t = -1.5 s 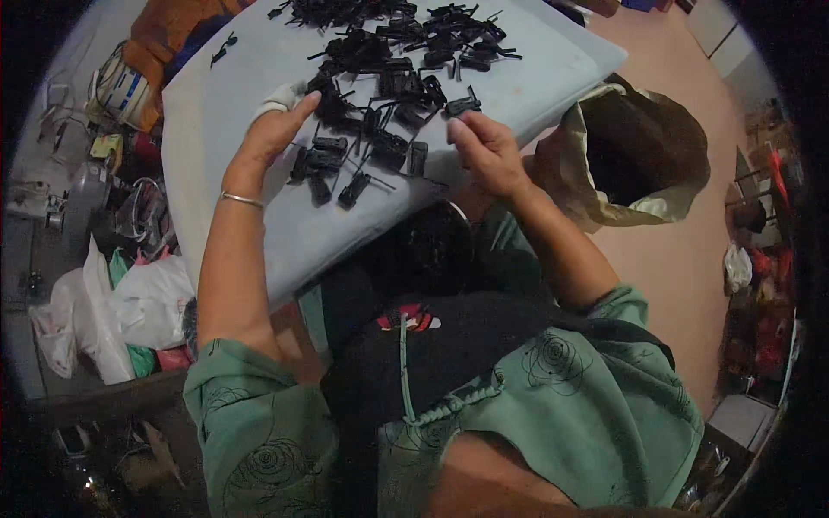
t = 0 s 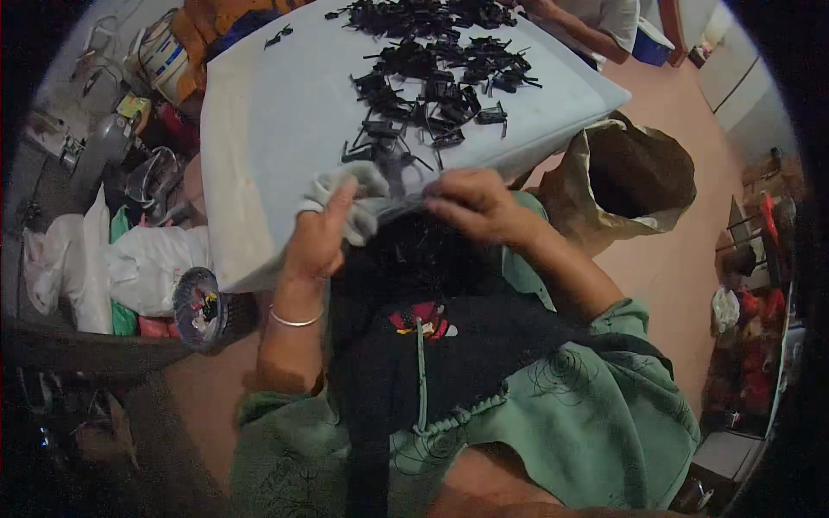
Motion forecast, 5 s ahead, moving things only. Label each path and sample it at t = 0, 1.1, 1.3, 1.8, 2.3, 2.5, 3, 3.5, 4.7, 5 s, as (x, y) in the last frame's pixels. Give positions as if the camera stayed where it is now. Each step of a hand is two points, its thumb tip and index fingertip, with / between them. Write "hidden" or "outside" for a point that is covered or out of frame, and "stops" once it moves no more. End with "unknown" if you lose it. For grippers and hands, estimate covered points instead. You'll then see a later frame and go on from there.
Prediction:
white cloth: (347, 194) (369, 223) (361, 222) (359, 220) (371, 227) (365, 224) (367, 225) (355, 214) (370, 224) (366, 224)
black plastic part: (396, 168) (401, 205) (397, 200) (390, 201) (400, 209) (390, 210) (403, 200) hidden hidden hidden
black plastic part: hidden (398, 163) (398, 163) (398, 163) (398, 163) (398, 163) (398, 163) (422, 177) (406, 199) (405, 200)
left hand: (348, 173)/(353, 162) (410, 230)/(408, 208) (404, 218)/(399, 199) (398, 215)/(390, 199) (402, 221)/(403, 199) (395, 221)/(398, 202) (399, 223)/(398, 211) (387, 210)/(387, 187) (405, 214)/(404, 200) (406, 213)/(406, 196)
right hand: (437, 190)/(440, 188) (412, 206)/(423, 208) (414, 212)/(425, 219) (410, 210)/(412, 222) (409, 219)/(419, 220) (409, 216)/(418, 220) (415, 189)/(426, 188) (453, 177)/(460, 179) (409, 199)/(424, 204) (409, 210)/(419, 219)

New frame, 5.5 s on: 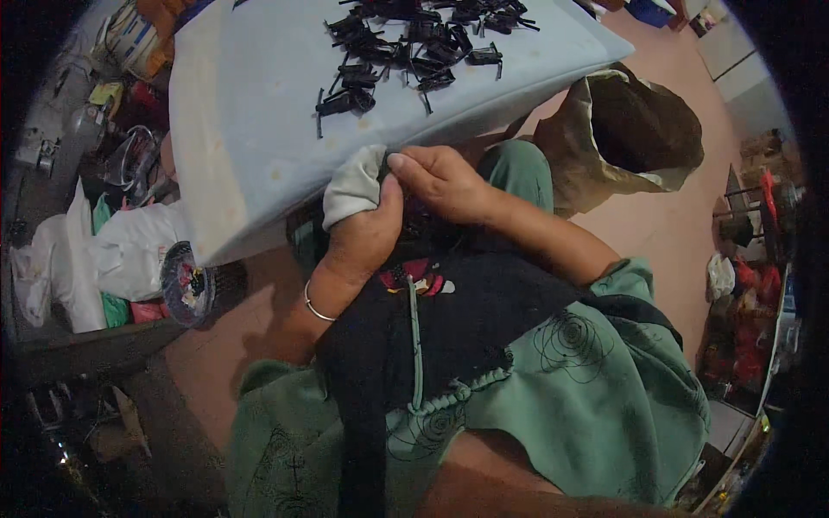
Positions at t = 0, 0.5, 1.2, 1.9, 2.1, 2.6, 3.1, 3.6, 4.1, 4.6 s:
white cloth: (355, 184) (339, 174) (355, 170) (363, 179) (352, 175) (362, 169) (361, 175) (347, 164) (363, 172) (354, 173)
black plastic part: (387, 161) (372, 150) (381, 159) hidden hidden hidden hidden hidden hidden hidden
black plastic part: (435, 80) (435, 80) (435, 80) (438, 80) (431, 87) (403, 144) (403, 147) (379, 140) (394, 152) (382, 158)
left hand: (390, 174)/(388, 161) (383, 162)/(380, 151) (389, 172)/(390, 150) (402, 172)/(399, 155) (391, 158)/(390, 146) (410, 166)/(407, 148) (403, 165)/(400, 151) (394, 156)/(391, 142) (392, 168)/(393, 147) (389, 167)/(391, 146)
right hand: (392, 161)/(395, 183) (395, 157)/(394, 165) (398, 166)/(409, 171) (429, 113)/(446, 106) (438, 135)/(449, 126) (411, 141)/(429, 136) (404, 158)/(415, 172) (410, 145)/(410, 158) (399, 157)/(408, 162) (398, 161)/(410, 167)

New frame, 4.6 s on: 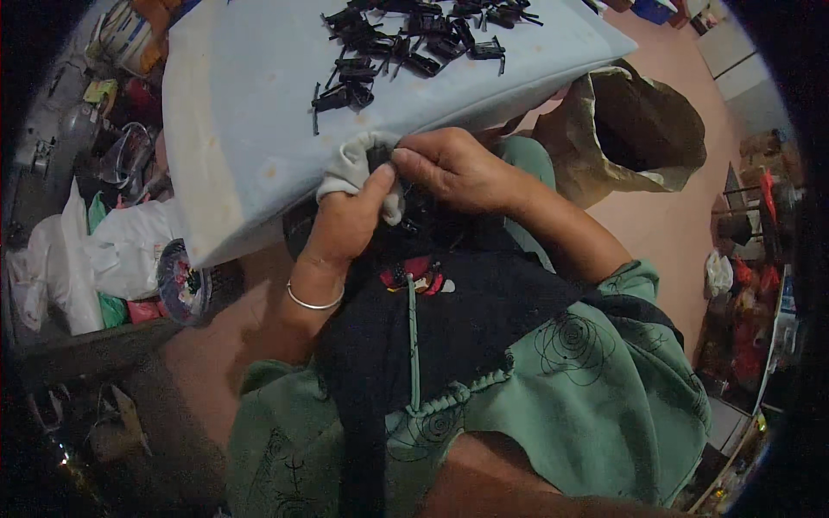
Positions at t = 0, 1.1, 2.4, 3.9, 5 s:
white cloth: (351, 171) (344, 181) (329, 168) (334, 166) (304, 170)
black plastic part: (358, 75) (358, 75) (367, 134) (361, 148) hidden
black plastic part: (361, 95) (361, 95) (361, 95) (361, 95) (388, 96)
left hand: (386, 164)/(389, 143) (386, 177)/(379, 145) (371, 154)/(370, 130) (371, 159)/(369, 132) (337, 150)/(338, 132)
right hand: (397, 158)/(408, 165) (392, 126)/(400, 126) (370, 134)/(394, 146) (375, 153)/(392, 162) (389, 113)/(405, 97)

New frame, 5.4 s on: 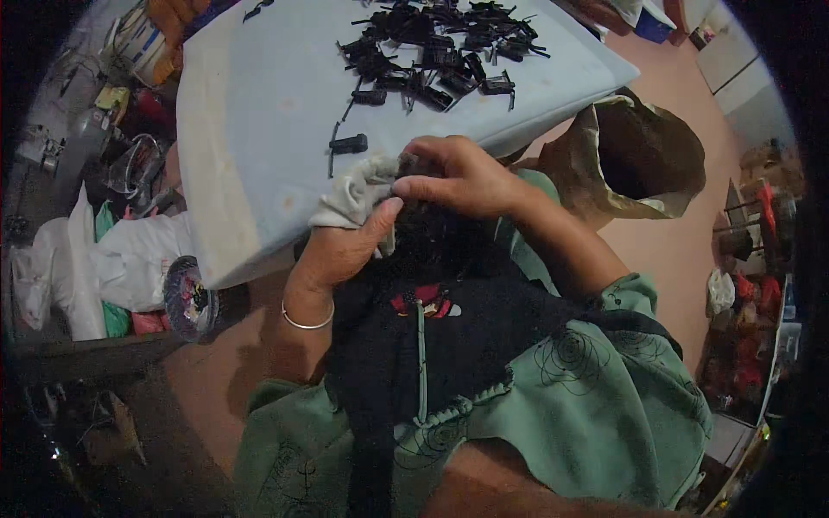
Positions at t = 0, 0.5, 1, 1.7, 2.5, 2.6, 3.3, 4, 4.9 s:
white cloth: (355, 194) (356, 204) (354, 212) (359, 206) (348, 195) (348, 195) (343, 217) (332, 197) (350, 214)
black plastic part: (407, 166) (395, 180) (391, 179) (390, 175) (373, 182) (374, 182) hidden hidden hidden
black plastic part: (348, 144) (348, 144) (348, 144) (348, 144) (348, 144) (348, 144) (347, 144) (368, 176) (379, 179)
left hand: (394, 197)/(394, 166) (397, 204)/(398, 180) (389, 198)/(387, 176) (395, 192)/(392, 175) (379, 198)/(379, 171) (382, 197)/(381, 170) (381, 203)/(375, 189) (355, 185)/(361, 169) (377, 196)/(376, 179)
right hand: (403, 194)/(404, 178) (396, 181)/(412, 162) (392, 185)/(405, 196) (394, 176)/(392, 189) (395, 185)/(408, 195) (395, 185)/(407, 195) (367, 145)/(378, 132) (390, 197)/(381, 172) (376, 181)/(380, 196)

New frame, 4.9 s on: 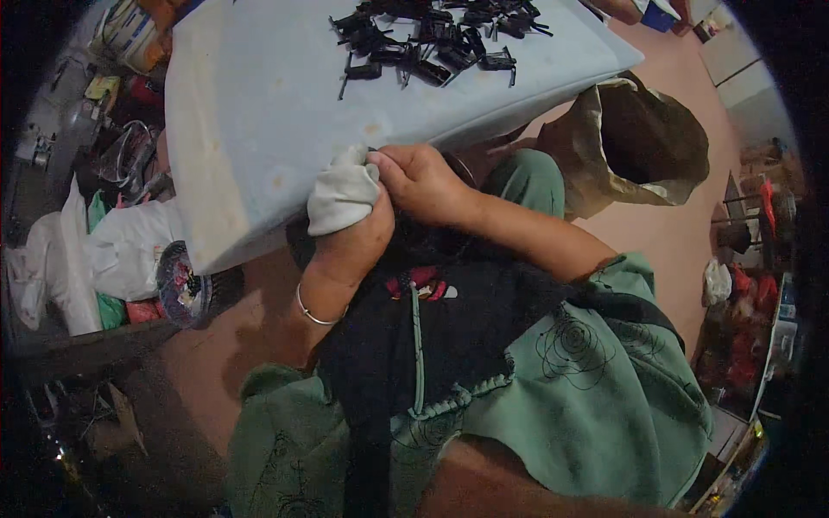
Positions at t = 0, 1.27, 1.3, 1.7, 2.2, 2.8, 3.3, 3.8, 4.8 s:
white cloth: (342, 193) (343, 176) (343, 175) (352, 176) (340, 180) (338, 171) (342, 181) (348, 183) (340, 185)
black plastic part: (431, 73) (431, 73) (431, 73) (431, 73) (428, 74) (393, 155) (383, 159) (389, 154) (378, 160)
left hand: (370, 174)/(369, 156) (375, 173)/(375, 147) (375, 174)/(375, 149) (383, 176)/(380, 148) (380, 166)/(379, 148) (384, 164)/(385, 143) (389, 171)/(386, 154) (388, 172)/(384, 148) (379, 173)/(377, 159)
right hand: (369, 159)/(374, 174) (385, 163)/(392, 168) (386, 163)/(394, 168) (381, 168)/(390, 178) (432, 87)/(451, 74) (403, 178)/(400, 151) (397, 163)/(417, 163) (385, 157)/(390, 178) (392, 172)/(392, 188)

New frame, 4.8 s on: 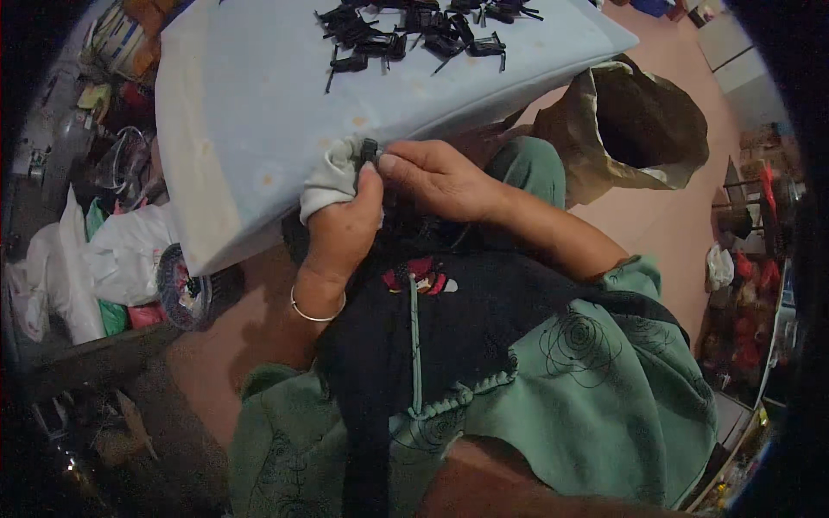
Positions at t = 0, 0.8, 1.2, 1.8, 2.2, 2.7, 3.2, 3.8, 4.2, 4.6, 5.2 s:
white cloth: (332, 179) (350, 191) (319, 167) (346, 176) (339, 183) (308, 176) (305, 166) (329, 182) (310, 162) (336, 167) (364, 172)
black plastic part: (368, 152) (382, 159) (340, 147) (376, 153) hidden hidden hidden hidden hidden hidden hidden
black plastic part: (348, 63) (348, 63) (348, 63) (348, 63) (348, 63) (350, 80) (336, 133) (362, 140) (331, 133) (365, 144) hidden
left hand: (370, 166)/(368, 151) (383, 173)/(380, 157) (355, 155)/(355, 135) (380, 172)/(371, 145) (380, 176)/(369, 149) (323, 156)/(330, 147) (344, 150)/(346, 136) (368, 161)/(360, 140) (352, 143)/(344, 125) (367, 158)/(368, 133) (392, 168)/(389, 145)
right hand: (383, 163)/(384, 180) (376, 161)/(379, 178) (400, 181)/(400, 173) (385, 161)/(398, 170) (383, 118)/(393, 118) (374, 95)/(364, 79) (360, 159)/(358, 142) (363, 146)/(376, 161) (387, 145)/(390, 149) (381, 150)/(390, 151) (415, 123)/(423, 132)

